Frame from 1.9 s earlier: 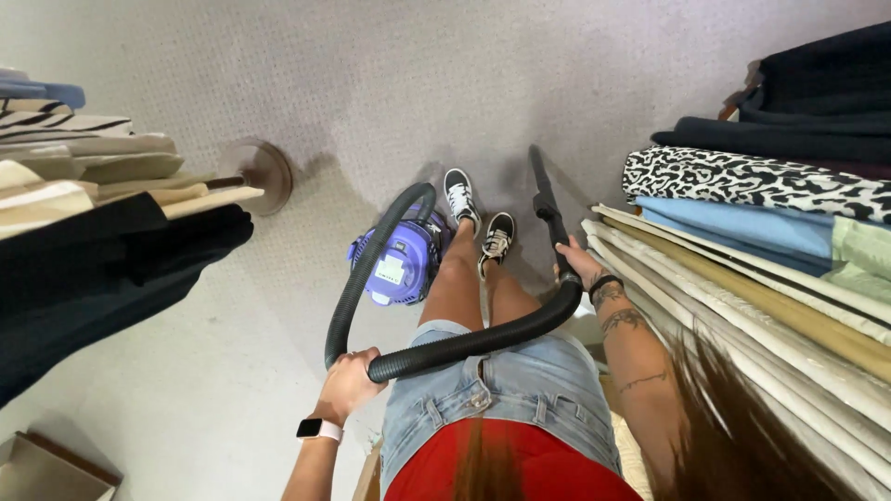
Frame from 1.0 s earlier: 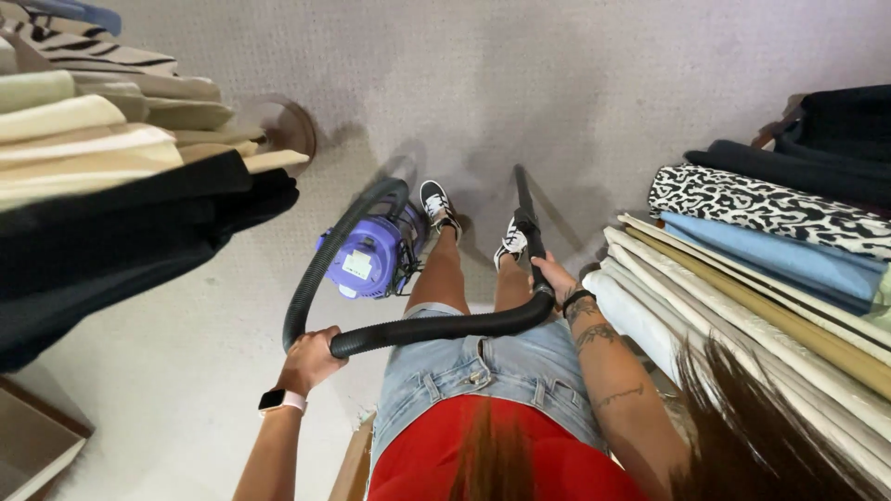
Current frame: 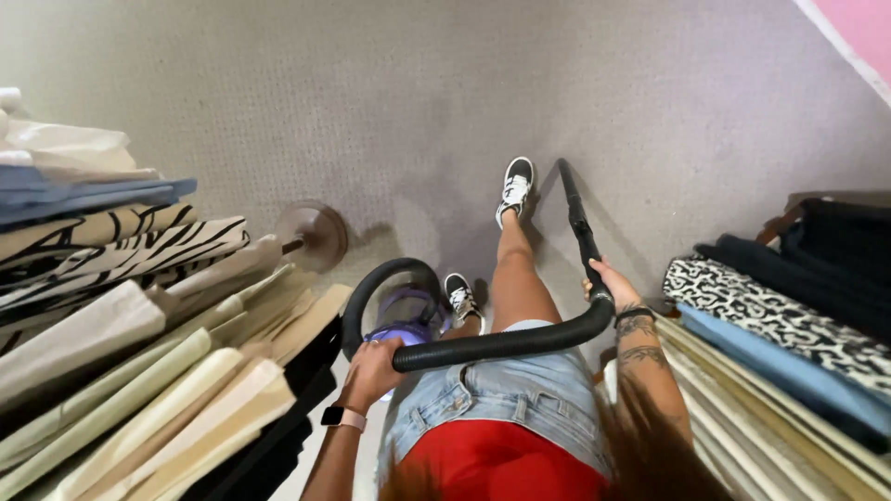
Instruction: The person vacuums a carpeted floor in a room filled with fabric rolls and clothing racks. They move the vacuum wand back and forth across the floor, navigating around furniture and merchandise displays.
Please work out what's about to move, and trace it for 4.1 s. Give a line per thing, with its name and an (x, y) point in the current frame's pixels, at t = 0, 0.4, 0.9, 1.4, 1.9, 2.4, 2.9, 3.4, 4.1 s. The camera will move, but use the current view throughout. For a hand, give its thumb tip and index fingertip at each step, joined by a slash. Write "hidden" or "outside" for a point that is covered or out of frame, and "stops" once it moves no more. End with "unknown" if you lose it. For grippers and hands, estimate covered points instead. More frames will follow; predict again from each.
black vacuum hose with wand: (536, 340) (565, 255) (561, 154) (469, 52) outside outside outside outside outside
purple vacuum cleaner canister: (404, 327) (402, 309) (378, 247) (326, 146) (270, 39) outside outside outside outside
left hand: (404, 368)/(401, 356) (425, 281)/(417, 276) (410, 180)/(399, 177) (327, 83)/(325, 87) (306, 1)/(314, 2) outside outside outside outside
right hand: (586, 259)/(598, 257) (606, 189)/(609, 185) (601, 109)/(605, 113) (529, 14)/(531, 23) outside outside outside outside outside

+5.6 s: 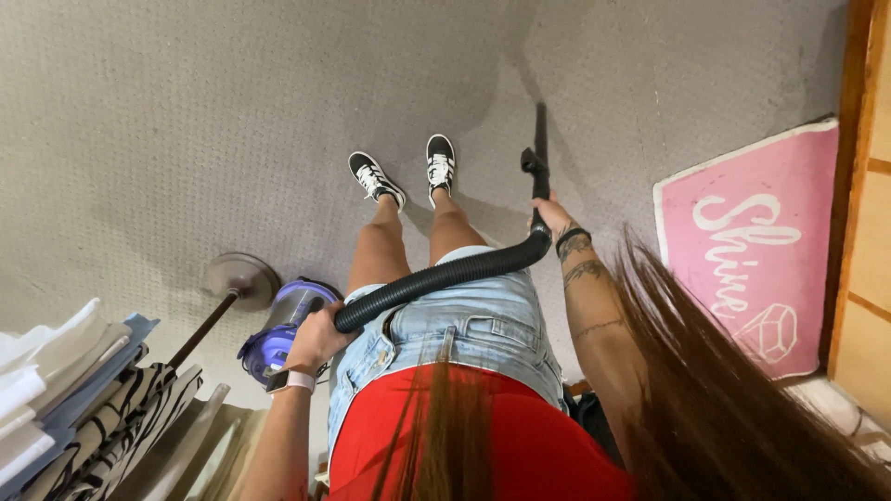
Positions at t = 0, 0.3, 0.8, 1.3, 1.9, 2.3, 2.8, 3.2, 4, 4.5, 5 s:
black vacuum hose with wand: (487, 264) (484, 270) (457, 250) (390, 249) (292, 289) (277, 262) (301, 284) (308, 277) (393, 301) (387, 328) (418, 385)
left hand: (359, 334)/(351, 312) (350, 331)/(345, 307) (331, 335)/(321, 314) (255, 327)/(251, 302) (166, 350)/(163, 332) (173, 343)/(172, 327) (173, 335)/(178, 320) (184, 353)/(186, 337) (352, 409)/(342, 399) (383, 434)/(378, 425) (391, 467)/(388, 446)
right hand: (530, 203)/(544, 193) (514, 209)/(520, 201) (490, 181)/(508, 171) (424, 164)/(449, 150) (324, 210)/(349, 193) (298, 166)/(322, 145) (333, 201)/(359, 182) (336, 193)/(358, 179) (360, 195)/(369, 168) (323, 232)/(324, 201) (370, 301)/(365, 271)

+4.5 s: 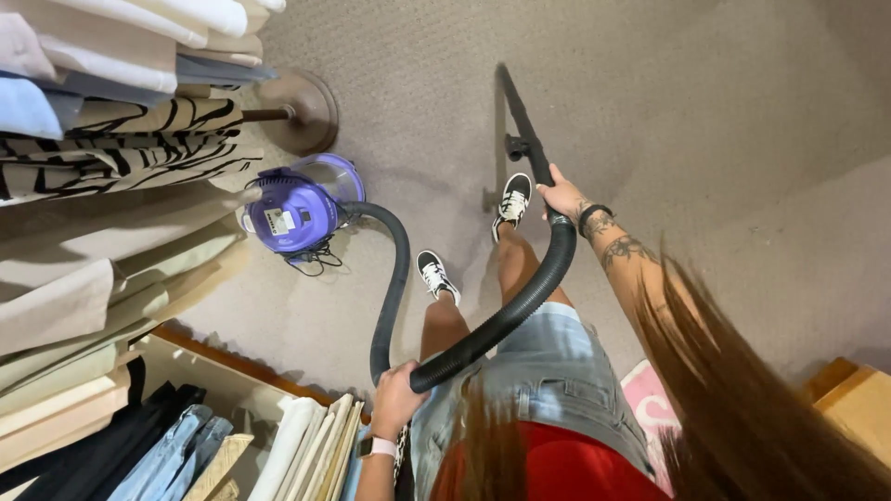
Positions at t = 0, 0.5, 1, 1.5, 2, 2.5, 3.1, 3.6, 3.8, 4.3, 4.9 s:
black vacuum hose with wand: (518, 309) (466, 370) (408, 372) (413, 425) (399, 413) (416, 412) (483, 341) (560, 314) (566, 289) (565, 202) (640, 0)
purple vacuum cleaner canister: (301, 209) (301, 209) (301, 209) (301, 209) (301, 209) (301, 209) (301, 209) (301, 209) (301, 209) (365, 172) (389, 2)
left hand: (422, 390)/(421, 377) (363, 416)/(373, 395) (330, 434)/(326, 423) (324, 431)/(323, 417) (311, 434)/(310, 428) (317, 418)/(320, 413) (368, 385)/(369, 371) (428, 333)/(428, 310) (434, 303)/(426, 284) (444, 128)/(440, 112) outside
right hand: (540, 186)/(554, 164) (492, 267)/(504, 240) (428, 264)/(443, 242) (435, 351)/(452, 323) (415, 323)/(426, 295) (456, 345)/(460, 321) (547, 273)/(567, 259) (623, 259)/(617, 254) (637, 226)/(655, 216) (596, 203)/(598, 203) outside

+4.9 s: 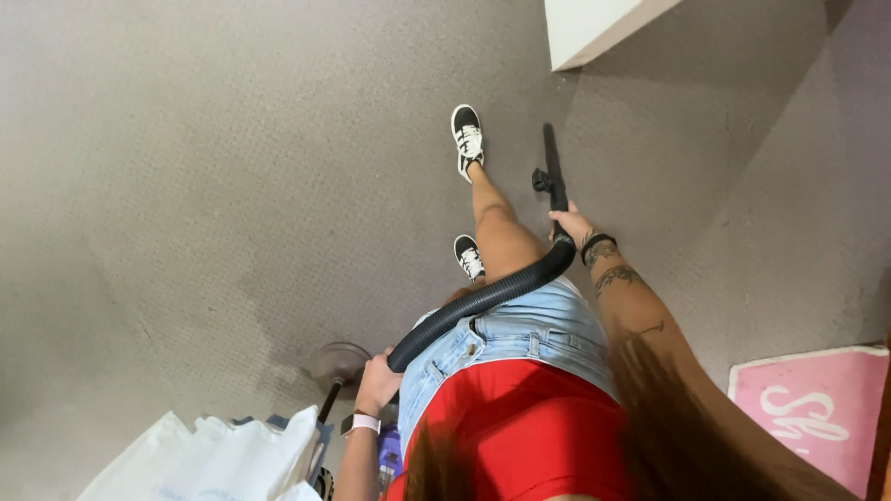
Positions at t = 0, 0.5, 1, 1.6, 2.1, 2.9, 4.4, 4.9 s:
black vacuum hose with wand: (512, 285) (489, 181) (487, 111) (433, 56) outside outside outside outside
purple vacuum cleaner canister: (387, 452) (378, 384) (357, 355) (344, 328) (333, 306) (356, 274) stops
left hand: (416, 370)/(407, 360) (387, 276)/(384, 271) (354, 171)/(353, 170) (277, 113)/(288, 107) (335, 62)/(326, 72) outside (364, 41)/(363, 34) (310, 43)/(307, 37)
right hand: (544, 213)/(563, 200) (513, 90)/(531, 79) (526, 38)/(539, 39) outside outside outside outside outside

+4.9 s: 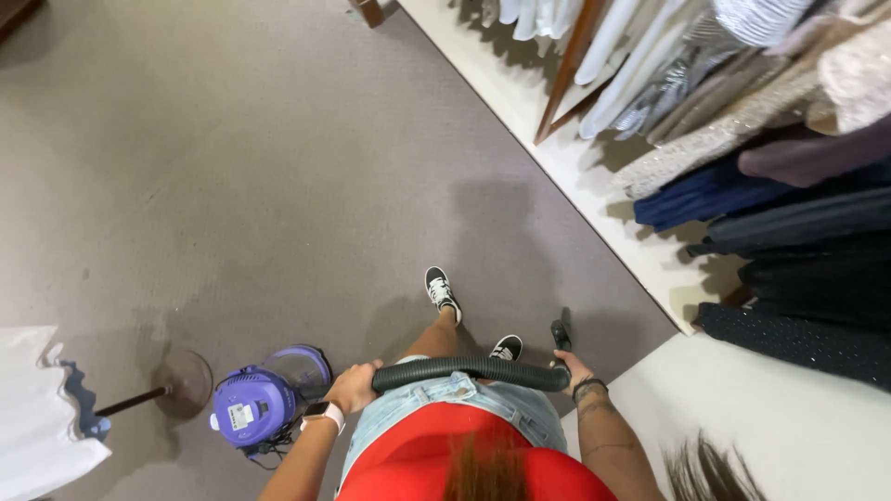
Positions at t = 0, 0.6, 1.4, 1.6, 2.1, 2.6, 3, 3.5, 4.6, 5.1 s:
black vacuum hose with wand: (504, 370) (448, 284) (413, 149) (407, 114) (358, 66) (269, 31) (234, 1) outside outside outside
purple vacuum cleaner canister: (265, 401) (265, 401) (254, 338) (252, 317) (238, 270) (211, 235) (177, 190) (117, 127) (69, 97) (41, 68)
left hand: (375, 391)/(380, 381) (320, 316)/(328, 307) (298, 205)/(309, 203) (291, 163)/(297, 157) (248, 111)/(248, 107) (179, 92)/(185, 91) (162, 70)/(172, 70) (122, 24)/(122, 26) (78, 45)/(92, 48) (57, 31)/(67, 29)
right hand: (552, 349)/(555, 359) (505, 250)/(499, 265) (466, 130)/(470, 144) (464, 97)/(466, 112) (412, 58)/(413, 60) (309, 7)/(311, 11) outside outside outside outside

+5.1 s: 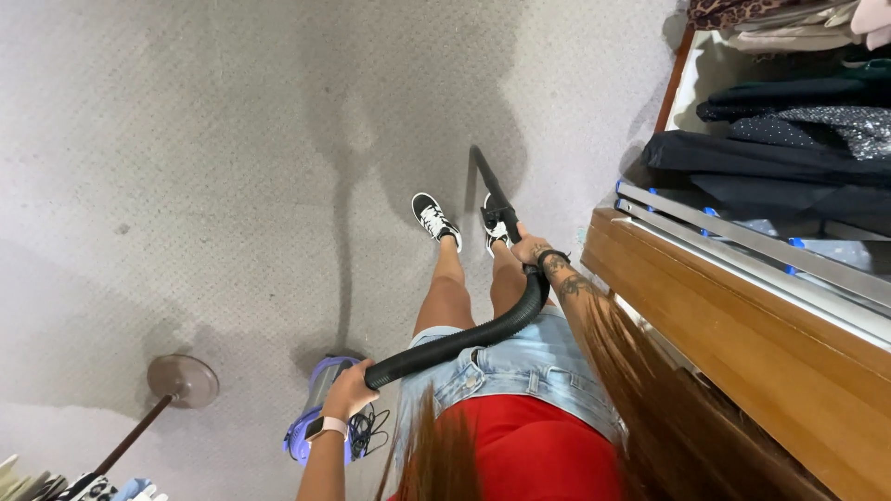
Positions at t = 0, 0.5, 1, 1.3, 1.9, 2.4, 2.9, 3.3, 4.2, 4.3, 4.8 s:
black vacuum hose with wand: (487, 334) (494, 329) (486, 331) (492, 312) (518, 265) (578, 221) (647, 199) (649, 214) (642, 208) (648, 202) (677, 199)
purple vacuum cleaner canister: (326, 417) (326, 417) (326, 417) (344, 433) (392, 382) (436, 335) (515, 252) stops
left hand: (371, 396)/(377, 382) (371, 380)/(375, 360) (366, 389)/(368, 368) (371, 369)/(375, 351) (413, 337)/(409, 307) (459, 288)/(455, 268) (541, 203)/(541, 188) (561, 183)/(555, 161) (558, 137)/(563, 133) (569, 135)/(571, 132) (567, 132)/(573, 126)
right hand: (512, 249)/(518, 219) (512, 255)/(527, 227) (505, 259)/(522, 236) (519, 254)/(530, 236) (587, 222)/(592, 215) (629, 163)/(630, 162) (686, 157)/(695, 153) (662, 187)/(666, 184) (642, 199)/(665, 212) (652, 198)/(670, 213) (700, 138)/(716, 127)

